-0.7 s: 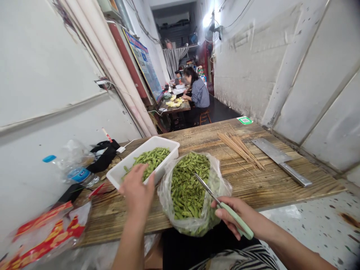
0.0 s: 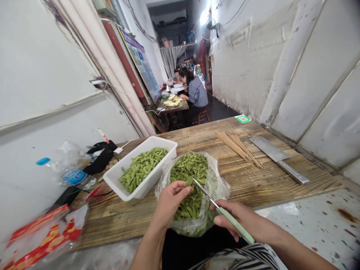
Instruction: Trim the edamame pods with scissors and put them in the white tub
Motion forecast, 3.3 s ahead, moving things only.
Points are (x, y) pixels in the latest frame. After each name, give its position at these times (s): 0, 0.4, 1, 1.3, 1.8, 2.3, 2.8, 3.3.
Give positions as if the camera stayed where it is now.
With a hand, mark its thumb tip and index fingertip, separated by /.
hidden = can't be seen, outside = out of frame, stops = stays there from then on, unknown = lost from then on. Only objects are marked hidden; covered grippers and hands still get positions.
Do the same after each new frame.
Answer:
left hand: (191, 188)/(189, 187) (194, 193)/(193, 191) (192, 193)/(189, 190) (188, 190)/(187, 187) (188, 188)/(184, 186) (194, 192)/(191, 194) (138, 173)/(133, 167) (187, 190)/(191, 187)

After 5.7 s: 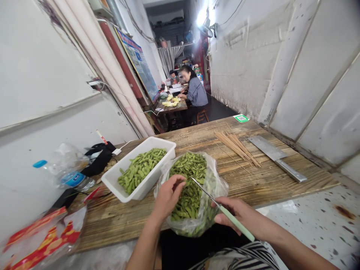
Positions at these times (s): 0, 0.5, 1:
green edamame pod: (184, 181) (187, 193) (186, 193)
left hand: (186, 184)/(189, 181) (190, 189)/(191, 189) (189, 186)/(186, 185)
right hand: (213, 220)/(218, 218) (210, 227)/(212, 219) (208, 223)/(211, 219)

